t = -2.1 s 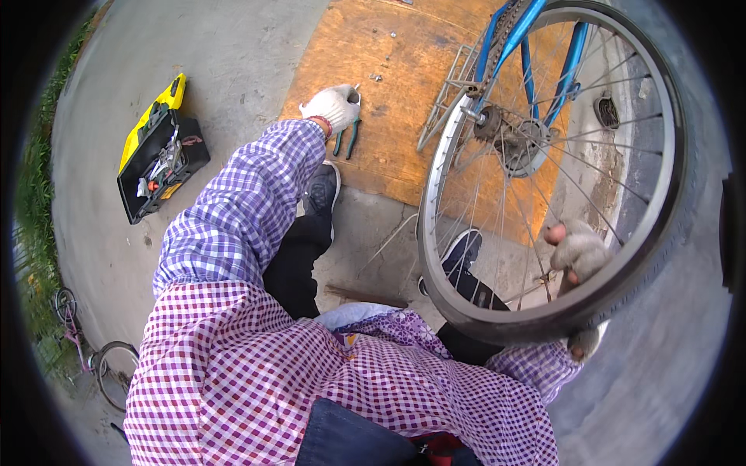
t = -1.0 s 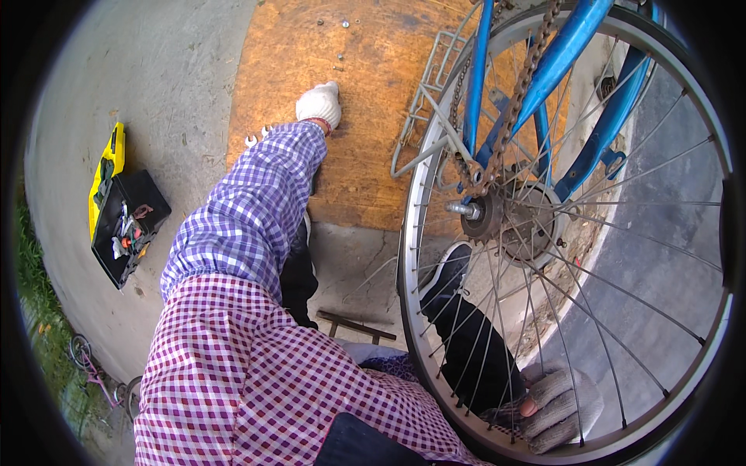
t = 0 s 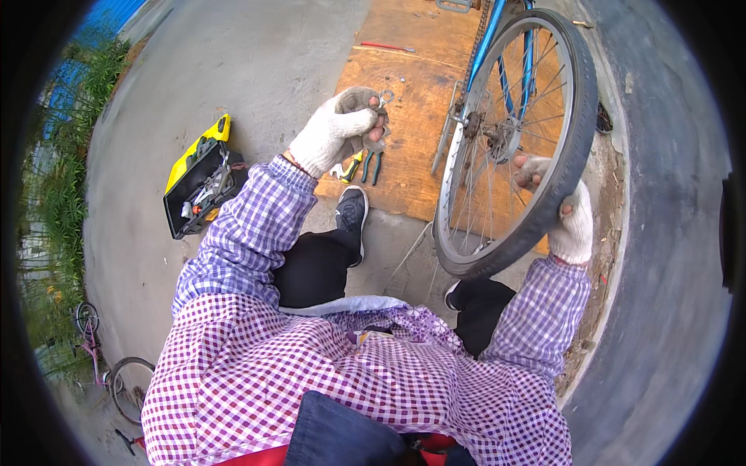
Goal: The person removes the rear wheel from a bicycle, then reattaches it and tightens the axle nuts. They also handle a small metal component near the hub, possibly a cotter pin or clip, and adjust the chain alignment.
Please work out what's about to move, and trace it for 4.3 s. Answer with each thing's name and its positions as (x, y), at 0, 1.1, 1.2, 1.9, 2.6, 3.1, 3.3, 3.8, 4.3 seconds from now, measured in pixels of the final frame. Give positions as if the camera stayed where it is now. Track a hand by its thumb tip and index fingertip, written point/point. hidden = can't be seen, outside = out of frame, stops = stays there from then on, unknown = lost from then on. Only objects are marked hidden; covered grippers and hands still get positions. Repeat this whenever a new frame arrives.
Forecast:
bicycle rear wheel: (515, 142) (500, 94) (490, 95) (515, 111) (521, 108) (519, 109) (519, 111) (512, 116) (493, 110)
small metal eye-bolt chain tensioner: (385, 99) (423, 75) (417, 79) (462, 103) (464, 103) (466, 105) (464, 107) (464, 125) (460, 133)
left hand: (371, 114)/(373, 102) (397, 79)/(412, 66) (389, 82)/(407, 69) (458, 98)/(467, 94) (462, 97)/(472, 95) (463, 98)/(473, 95) (463, 100)/(472, 96) (461, 117)/(465, 114) (457, 129)/(457, 128)
right hand: (574, 218)/(534, 178) (552, 131)/(515, 117) (546, 128)/(510, 117) (549, 132)/(525, 127) (554, 129)/(530, 125) (550, 128)/(527, 121) (549, 130)/(528, 124) (542, 134)/(521, 128) (523, 126)/(504, 122)

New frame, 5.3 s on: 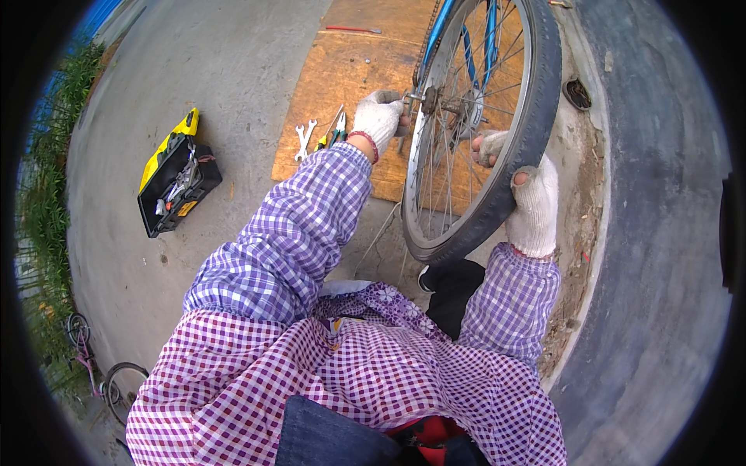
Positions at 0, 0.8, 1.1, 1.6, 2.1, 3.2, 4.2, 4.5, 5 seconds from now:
bicycle rear wheel: (479, 119) (486, 118) (469, 116) (507, 105) (456, 88) (439, 99) (457, 108) (506, 117) (553, 135)
small metal eye-bolt chain tensioner: (407, 101) (410, 101) (405, 97) (429, 96) (405, 88) (403, 92) (414, 93) (414, 93) hidden
left hand: (401, 102)/(400, 98) (406, 103)/(406, 99) (400, 102)/(402, 100) (435, 99)/(437, 102) (397, 89)/(402, 89) (393, 95)/(394, 93) (388, 103)/(386, 100) (442, 127)/(429, 120) (526, 137)/(516, 137)
right hand: (516, 172)/(489, 147) (516, 176)/(491, 147) (495, 182)/(477, 146) (523, 148)/(511, 126) (459, 135)/(461, 116) (450, 150)/(448, 134) (472, 135)/(459, 132) (532, 137)/(509, 128) (573, 150)/(564, 151)

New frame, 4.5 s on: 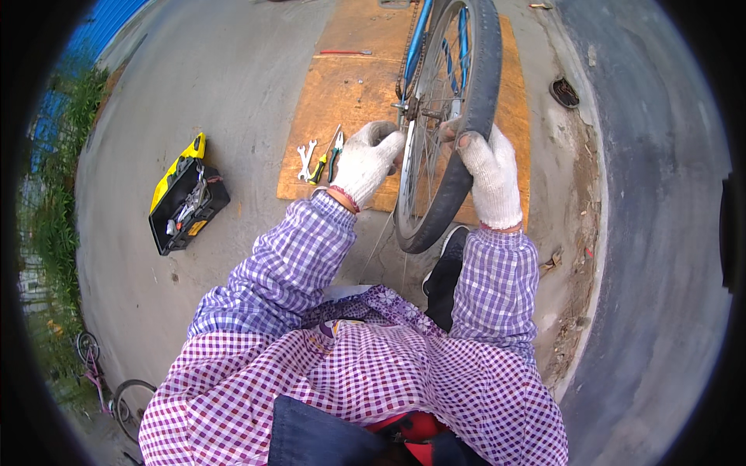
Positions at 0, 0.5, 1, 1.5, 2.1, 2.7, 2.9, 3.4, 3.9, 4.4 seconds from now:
bicycle rear wheel: (448, 116) (519, 128) (525, 139) (487, 127) (510, 129) (508, 145) (508, 146) (520, 151) (534, 158) (530, 153)
left hand: (400, 136)/(393, 130) (486, 134)/(480, 136) (502, 150)/(496, 143) (480, 141)/(477, 136) (501, 145)/(497, 141) (529, 148)/(525, 140) (526, 154)/(523, 144) (537, 181)/(537, 159) (560, 205)/(557, 177) (579, 222)/(567, 179)
right hand: (464, 130)/(451, 126) (547, 142)/(540, 144) (529, 156)/(521, 160) (498, 144)/(490, 149) (519, 148)/(510, 152) (513, 162)/(503, 164) (518, 159)/(507, 164) (531, 145)/(509, 157) (540, 150)/(522, 150) (533, 147)/(515, 149)

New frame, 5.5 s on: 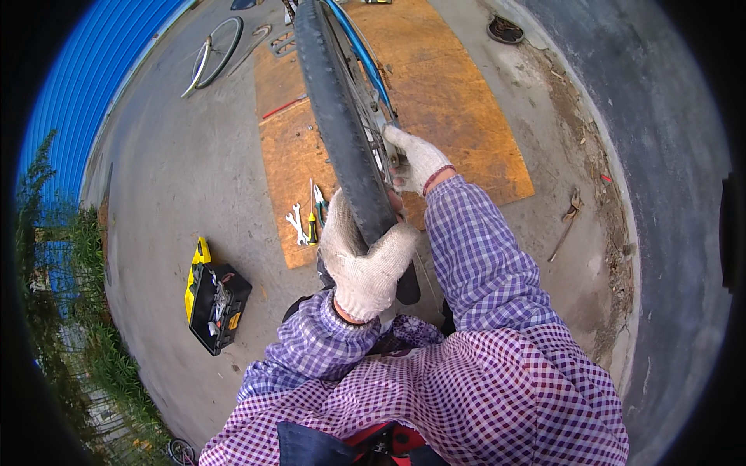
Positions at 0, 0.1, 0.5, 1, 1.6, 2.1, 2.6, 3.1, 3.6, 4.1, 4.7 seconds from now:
bicycle rear wheel: (353, 146) (352, 146) (333, 150) (334, 141) (339, 149) (356, 156) (267, 206) (259, 222) (263, 213) (334, 169) (351, 157)
left hand: (407, 224)/(375, 183) (407, 221)/(368, 175) (381, 233)/(356, 195) (371, 210)/(344, 167) (380, 220)/(347, 166) (396, 232)/(364, 178) (261, 293)/(245, 246) (255, 306)/(241, 257) (257, 302)/(249, 252) (362, 235)/(338, 190) (376, 214)/(357, 175)
right hand: (387, 133)/(385, 145) (387, 134)/(384, 145) (385, 140)/(384, 131) (383, 139)/(388, 122) (391, 144)/(400, 122) (400, 157)/(396, 137) (305, 193)/(304, 186) (293, 208)/(293, 201) (295, 203)/(295, 199) (374, 159)/(370, 163) (386, 155)/(384, 159)

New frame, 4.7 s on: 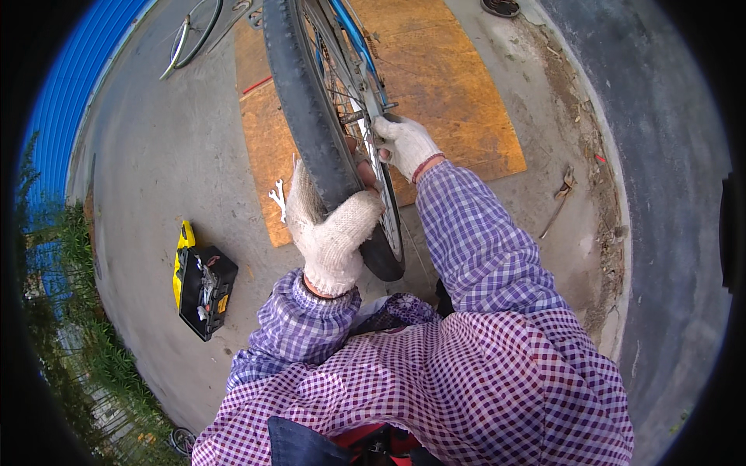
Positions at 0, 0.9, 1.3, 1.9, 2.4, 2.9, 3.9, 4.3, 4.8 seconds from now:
bicycle rear wheel: (333, 122) (328, 135) (253, 184) (232, 199) (263, 176) (257, 188) (261, 186) stops
left hand: (367, 195)/(339, 143) (356, 197)/(332, 150) (237, 268)/(226, 226) (201, 259)/(195, 228) (235, 204)/(233, 194) (226, 214)/(232, 203) (227, 215)/(234, 209) (229, 217)/(236, 212) (235, 215)/(238, 213)
right hand: (376, 120)/(373, 125) (370, 123)/(365, 128) (297, 168)/(297, 168) (278, 187)/(279, 186) (261, 187)/(262, 186) (256, 195)/(258, 195) (260, 191)/(262, 191) (256, 196)/(259, 194) (253, 194)/(258, 190)

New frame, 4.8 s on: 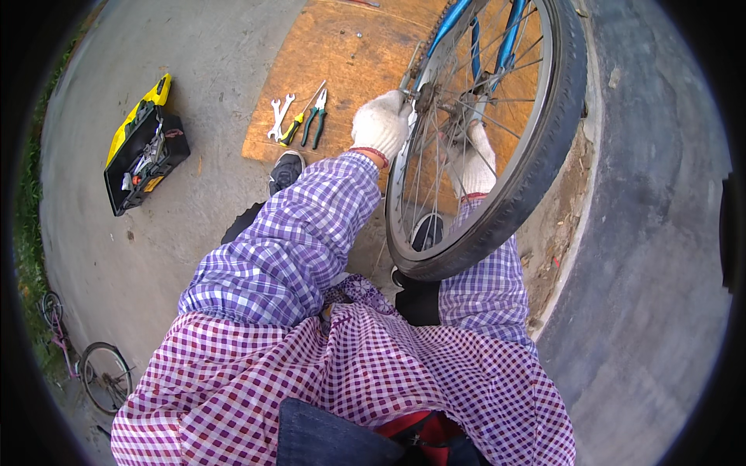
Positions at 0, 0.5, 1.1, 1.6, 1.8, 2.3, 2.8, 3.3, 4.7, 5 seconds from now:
bicycle rear wheel: (485, 126) (491, 146) (485, 131) (492, 136) (495, 141) (489, 134) (498, 145) (491, 140) (475, 141) (486, 143)
left hand: (407, 106)/(399, 104) (417, 124)/(407, 121) (409, 113)/(400, 111) (417, 114)/(408, 110) (420, 116)/(414, 115) (409, 115)/(399, 111) (424, 115)/(422, 112) (412, 108)/(412, 108) (404, 118)/(401, 121) (414, 113)/(412, 117)
right hand: (480, 122)/(461, 116) (480, 132)/(463, 132) (487, 114)/(452, 120) (494, 120)/(460, 120) (495, 125)/(463, 129) (488, 120)/(456, 125) (497, 128)/(464, 132) (488, 126)/(458, 129) (471, 132)/(444, 133) (483, 131)/(455, 132)

